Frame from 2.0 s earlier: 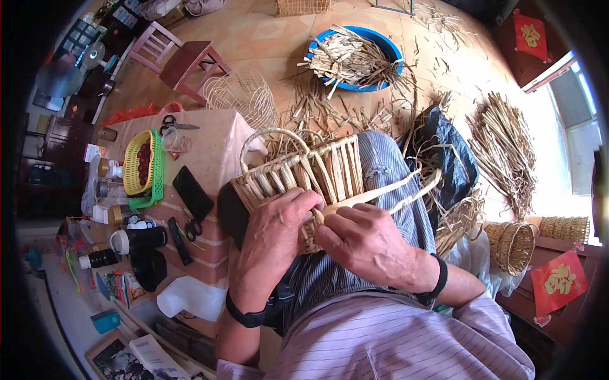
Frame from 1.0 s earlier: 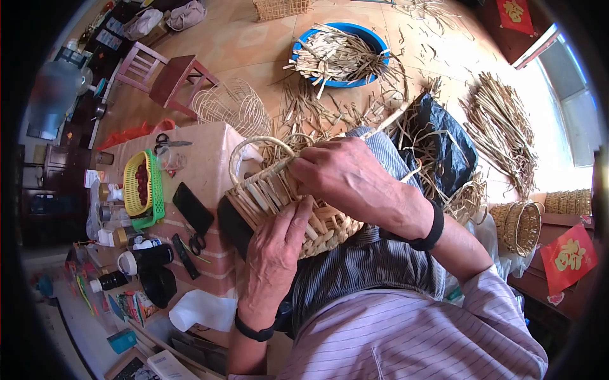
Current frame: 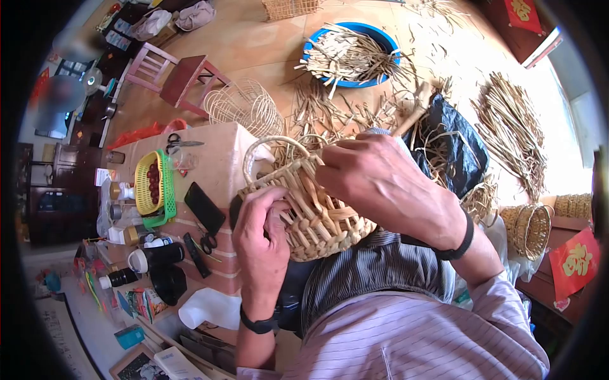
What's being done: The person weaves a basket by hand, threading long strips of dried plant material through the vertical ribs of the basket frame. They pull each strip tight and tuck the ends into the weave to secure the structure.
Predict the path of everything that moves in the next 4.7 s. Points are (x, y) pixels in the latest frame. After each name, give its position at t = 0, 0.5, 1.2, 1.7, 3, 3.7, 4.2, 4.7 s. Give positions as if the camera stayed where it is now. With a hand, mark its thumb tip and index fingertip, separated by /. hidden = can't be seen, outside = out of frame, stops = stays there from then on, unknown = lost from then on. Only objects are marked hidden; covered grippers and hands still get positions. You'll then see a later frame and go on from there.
woven basket with handles: (306, 207) (303, 205) (313, 204) (327, 194) (298, 197) (298, 204) (296, 201) (308, 198)
long dried plant strip: (385, 197) (351, 213) (356, 215) (365, 197) hidden hidden (421, 203) (388, 204)
wide dried plant strip: (409, 122) (360, 206) (357, 207) (362, 190) hidden (350, 194) (318, 224) (317, 226)
left hand: (273, 208)/(279, 191) (270, 188)/(256, 158) (306, 178)/(298, 171) (315, 158)/(309, 147) (328, 210)/(327, 206) (337, 217)/(327, 210) (291, 232)/(289, 226) (301, 240)/(305, 234)
right hand: (342, 188)/(339, 180) (385, 202)/(394, 193) (367, 218)/(364, 199) (379, 194)/(381, 180) (342, 184)/(352, 180) (362, 192)/(363, 183) (339, 222)/(332, 206) (301, 311)/(295, 302)

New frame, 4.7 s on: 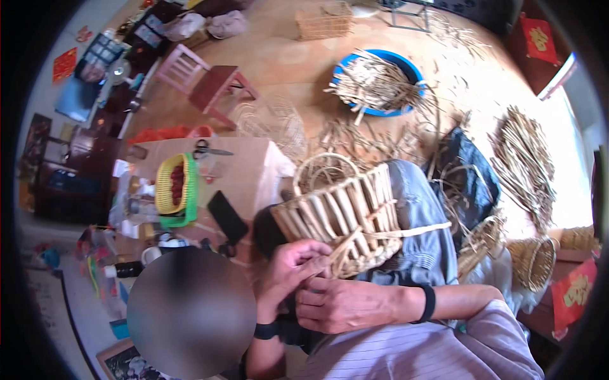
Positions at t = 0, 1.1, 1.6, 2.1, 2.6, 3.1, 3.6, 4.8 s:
long dried plant strip: (409, 232) (443, 164) (417, 197) (316, 235) (298, 288) (328, 327) (352, 326) (352, 330)
wide dried plant strip: (343, 247) (383, 282) (404, 284) (403, 284) (364, 277) (394, 311) (361, 252) (373, 217)
left hand: (328, 258)/(330, 253) (351, 240)/(345, 234) (334, 254)/(324, 246) (326, 258)/(323, 252) (332, 260)/(331, 258) (332, 245)/(334, 235) (342, 241)/(335, 238) (337, 242)/(333, 242)
right hand: (319, 323)/(315, 315) (377, 215)/(381, 201) (356, 244)/(354, 228) (334, 237)/(334, 226) (304, 373)/(296, 365) (348, 286)/(357, 272) (380, 263)/(383, 252) (398, 181)/(396, 172)

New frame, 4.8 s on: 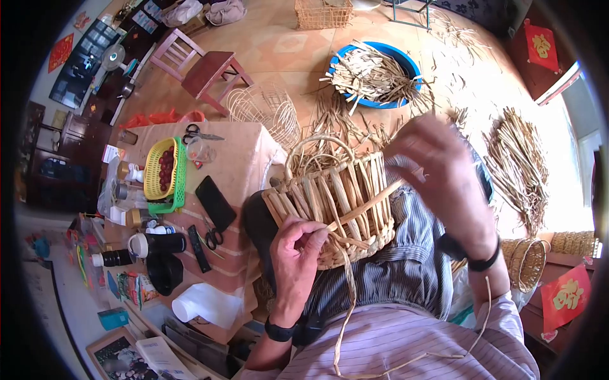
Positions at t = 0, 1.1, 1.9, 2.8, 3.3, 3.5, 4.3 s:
woven basket with handles: (329, 209) (329, 202) (313, 216) (319, 211) (326, 211) (325, 207) (332, 205)
long dried plant strip: (346, 318) (346, 318) (346, 318) (346, 318) (400, 297) (403, 292) (411, 268)
wide dried plant strip: (366, 205) (380, 198) (266, 220) (289, 301) (297, 319) (294, 320) (292, 308)
left hand: (328, 230)/(324, 230) (313, 232)/(310, 229) (238, 246)/(239, 215) (302, 251)/(294, 234) (326, 235)/(330, 209) (325, 231)/(331, 215) (320, 226)/(323, 216)
right hand: (395, 168)/(394, 157) (304, 262)/(288, 250) (297, 216)/(302, 208) (323, 254)/(332, 231) (357, 226)/(360, 221) (355, 221)/(359, 213) (392, 187)/(390, 186)

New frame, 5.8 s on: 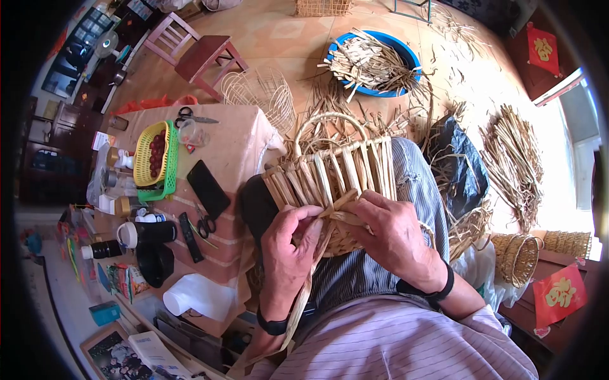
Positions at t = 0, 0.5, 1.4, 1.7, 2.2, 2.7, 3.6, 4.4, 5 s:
woven basket with handles: (331, 192) (328, 193) (338, 183) (340, 179) (339, 177) (341, 178) (332, 185) (335, 183) (328, 190)
long dried plant strip: (347, 218) (361, 188) (363, 191) (360, 194) (356, 198) (340, 180) (350, 182) (351, 190) (351, 201)
wide dried plant strip: (301, 302) (300, 309) (324, 287) (323, 289) (318, 287) (320, 289) (341, 292) (356, 288) (366, 289)
left hand: (318, 221)/(316, 210) (332, 209)/(327, 201) (338, 200)/(325, 194) (336, 197)/(325, 198) (330, 205)/(319, 208) (332, 199)/(328, 211) (333, 199)/(320, 203) (341, 203)/(340, 201) (340, 209)/(331, 193)
right hand: (346, 228)/(350, 212) (349, 200)/(355, 184) (351, 204)/(365, 203) (350, 204)/(357, 196) (350, 202)/(355, 193) (345, 195)/(350, 187) (349, 194)/(358, 192) (356, 199)/(362, 180) (354, 209)/(348, 183)

